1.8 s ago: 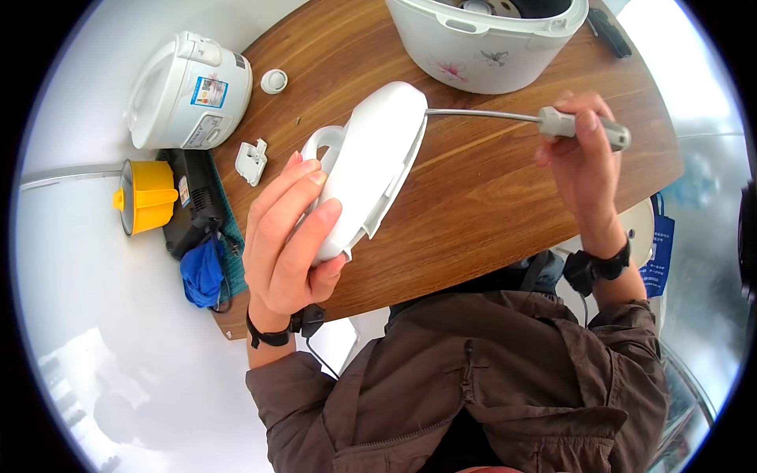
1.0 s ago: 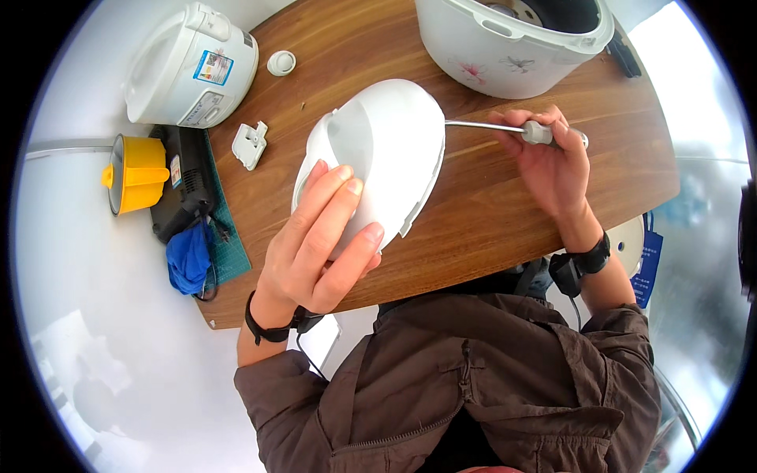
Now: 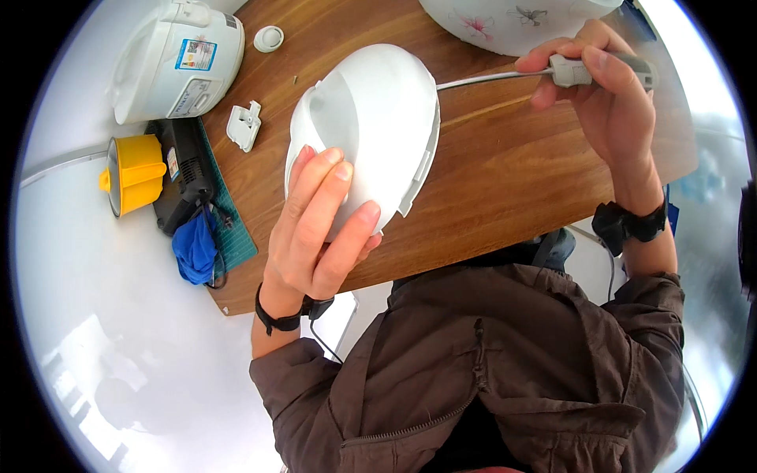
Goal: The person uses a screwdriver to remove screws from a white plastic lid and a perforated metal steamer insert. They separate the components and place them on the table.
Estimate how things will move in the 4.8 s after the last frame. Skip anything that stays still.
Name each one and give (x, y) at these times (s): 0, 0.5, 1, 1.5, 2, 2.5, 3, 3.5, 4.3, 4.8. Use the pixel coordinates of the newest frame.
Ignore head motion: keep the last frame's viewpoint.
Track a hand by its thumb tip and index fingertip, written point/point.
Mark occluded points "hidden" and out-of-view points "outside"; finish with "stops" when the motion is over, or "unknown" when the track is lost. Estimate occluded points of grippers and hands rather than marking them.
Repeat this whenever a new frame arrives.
white rice cooker lid with perforated metal insert: (367, 132) (374, 128) (354, 106) (336, 100) (281, 89) (329, 93) (332, 91) (333, 87) (337, 98) (335, 91)
flathead screwdriver with gray handle: (558, 71) (563, 84) (535, 81) (514, 80) (485, 96) (484, 101) (483, 100) (485, 95) (463, 117) (426, 101)
left hand: (376, 227)/(373, 202) (401, 206)/(409, 194) (373, 194)/(373, 167) (355, 180)/(364, 167) (186, 152)/(176, 120) (236, 109)/(240, 87) (241, 109)/(247, 88) (243, 109)/(247, 88) (251, 121)/(257, 83) (256, 125)/(254, 93)
right hand: (598, 54)/(565, 56) (589, 70)/(558, 70) (570, 68)/(550, 72) (569, 85)/(524, 61) (499, 135)/(491, 115) (497, 146)/(486, 107) (507, 148)/(483, 108) (519, 114)/(484, 73) (469, 135)/(455, 100) (427, 118)/(418, 91)

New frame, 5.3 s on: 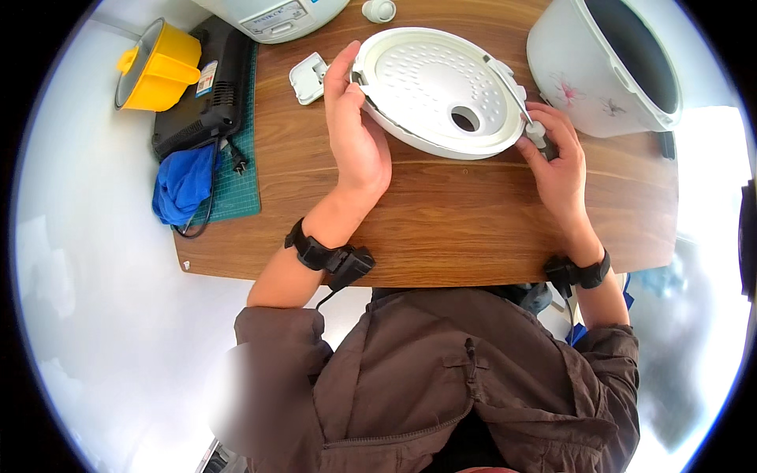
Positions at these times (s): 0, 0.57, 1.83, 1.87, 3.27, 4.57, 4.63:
white rice cooker lid with perforated metal insert: (435, 91) (443, 86) (462, 94) (462, 95) (451, 72) (432, 68) (431, 69)
flathead screwdriver with gray handle: (530, 123) (542, 111) (542, 99) (542, 100) (530, 104) (550, 145) (551, 160)
left hand: (353, 85)/(356, 45) (365, 98)/(368, 59) (428, 165)/(442, 143) (428, 163)/(442, 143) (479, 147)/(488, 134) (458, 129)/(461, 122) (459, 129)/(461, 122)
right hand: (517, 139)/(526, 114) (533, 117)/(526, 95) (537, 103)/(525, 76) (537, 103)/(525, 76) (505, 130)/(510, 98) (553, 162)/(552, 133) (553, 175)/(552, 145)

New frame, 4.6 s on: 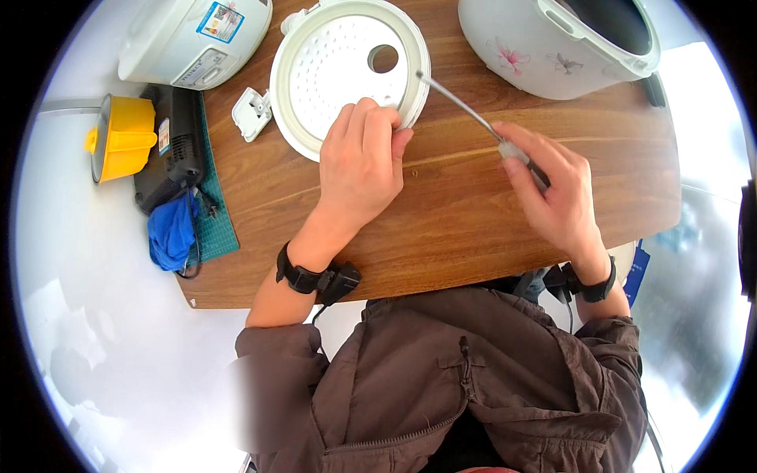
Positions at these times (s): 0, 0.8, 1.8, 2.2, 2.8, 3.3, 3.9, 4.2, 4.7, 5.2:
white rice cooker lid with perforated metal insert: (349, 77) (350, 76) (356, 76) (359, 69) (352, 71) (361, 99) (371, 112) (376, 113) (372, 114) (376, 122)
flathead screwdriver with gray handle: (503, 142) (508, 158) (500, 163) (497, 163) (517, 154) (546, 168) (538, 171) (538, 169) (537, 169) (529, 164)
left hand: (397, 130)/(393, 124) (400, 128)/(394, 124) (424, 138)/(411, 133) (372, 109)/(362, 97) (308, 19)/(306, 21) (311, 48)/(306, 40) (311, 61)/(315, 53) (295, 63)/(311, 55) (278, 84)/(306, 64) (270, 94)/(309, 65)
right hand: (510, 158)/(500, 124) (521, 180)/(514, 157) (526, 199)/(515, 163) (516, 195)/(510, 164) (525, 173)/(522, 148) (551, 185)/(554, 165) (548, 194)/(547, 173) (549, 193)/(547, 172) (550, 195)/(545, 172) (556, 208)/(547, 169)

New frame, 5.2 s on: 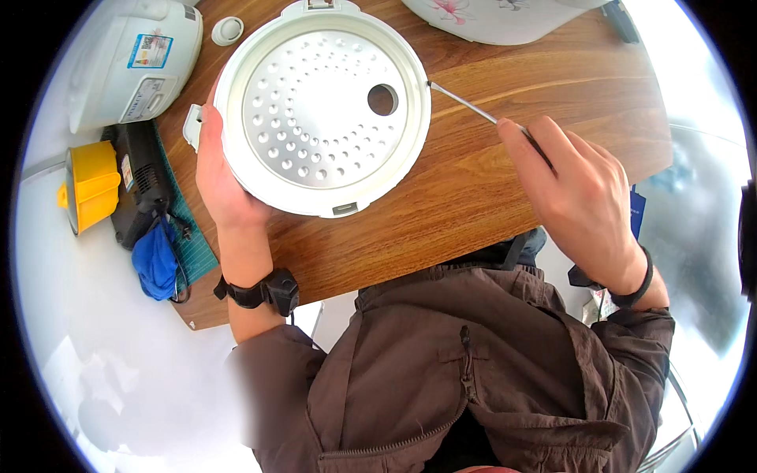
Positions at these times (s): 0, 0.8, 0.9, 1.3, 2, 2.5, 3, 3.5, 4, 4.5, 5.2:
flathead screwdriver with gray handle: (498, 123) (499, 98) (496, 94) (497, 104) (484, 108) (480, 90) (483, 84) (486, 88) (485, 99) (484, 84) (509, 98)
left hand: (205, 109)/(241, 68) (199, 109)/(239, 65) (198, 107)/(239, 64) (209, 105)/(254, 68) (206, 105)/(246, 62) (210, 100)/(242, 58) (207, 89)/(254, 50) (211, 100)/(249, 61) (216, 100)/(249, 61) (204, 96)/(249, 57) (198, 100)/(232, 57)
right hand: (537, 168)/(519, 125) (549, 114)/(525, 92) (545, 113)/(526, 92) (518, 120)/(505, 99) (506, 127)/(486, 101) (498, 105)/(486, 81) (494, 100)/(492, 81) (494, 96)/(498, 85) (492, 112)/(486, 93) (496, 99)/(493, 83) (529, 96)/(526, 90)

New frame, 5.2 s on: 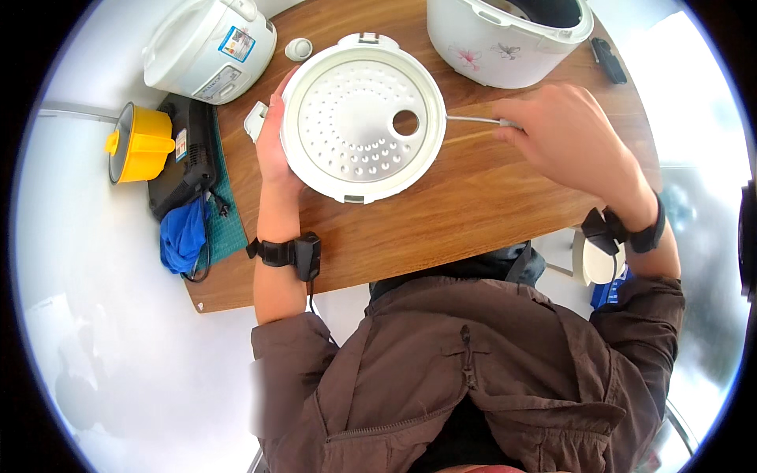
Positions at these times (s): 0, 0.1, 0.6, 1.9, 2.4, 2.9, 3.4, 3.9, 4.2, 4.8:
white rice cooker lid with perforated metal insert: (363, 118) (369, 122) (344, 117) (369, 85) (379, 120) (374, 123) (377, 121) (324, 94) (323, 89) (331, 85)
flathead screwdriver with gray handle: (503, 122) (506, 122) (541, 114) (480, 82) (490, 76) (448, 51) (448, 44) (487, 130) (479, 122) (479, 102)
left hand: (275, 94)/(303, 70) (282, 94)/(307, 72) (265, 98)/(290, 77) (254, 109)/(298, 79) (266, 128)/(317, 96) (273, 114)/(315, 93) (282, 107)/(310, 99) (265, 111)/(293, 84) stops
right hand: (518, 120)/(515, 115) (519, 126)/(517, 122) (544, 124)/(543, 111) (449, 105)/(453, 52) (472, 122)/(452, 52) (438, 91)/(401, 41) (447, 72)/(427, 29) (517, 154)/(494, 120) (506, 151)/(483, 115) (514, 132)/(483, 95)

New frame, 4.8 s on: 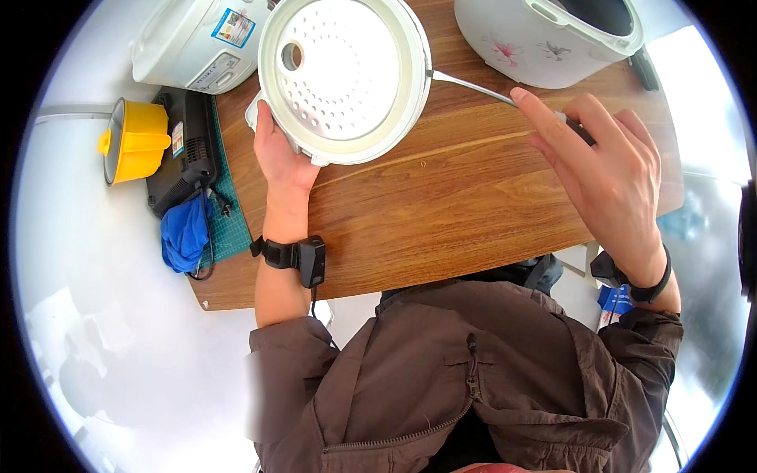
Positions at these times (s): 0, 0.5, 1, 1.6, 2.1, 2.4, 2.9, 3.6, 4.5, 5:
white rice cooker lid with perforated metal insert: (343, 71) (366, 78) (364, 82) (380, 86) (381, 83) (379, 80) (376, 83) (380, 80) (377, 75) (375, 74)
flathead screwdriver with gray handle: (520, 105) (508, 109) (491, 95) (478, 133) (481, 129) (505, 108) (509, 121) (459, 174) (392, 149) (394, 149)
left hand: (268, 101)/(295, 73) (265, 104)/(293, 79) (269, 94)/(296, 77) (277, 97)/(307, 82) (278, 94)/(308, 73) (280, 87)/(304, 63) (279, 88)/(303, 60) (291, 96)/(303, 67) (286, 97)/(303, 64) (281, 97)/(301, 63)
right hand: (555, 143)/(528, 99) (552, 137)/(528, 104) (528, 110)/(515, 97) (484, 146)/(473, 125) (484, 136)/(476, 120) (527, 116)/(500, 100) (526, 133)/(515, 118) (462, 188)/(455, 166) (391, 166)/(385, 135) (389, 161)/(387, 141)

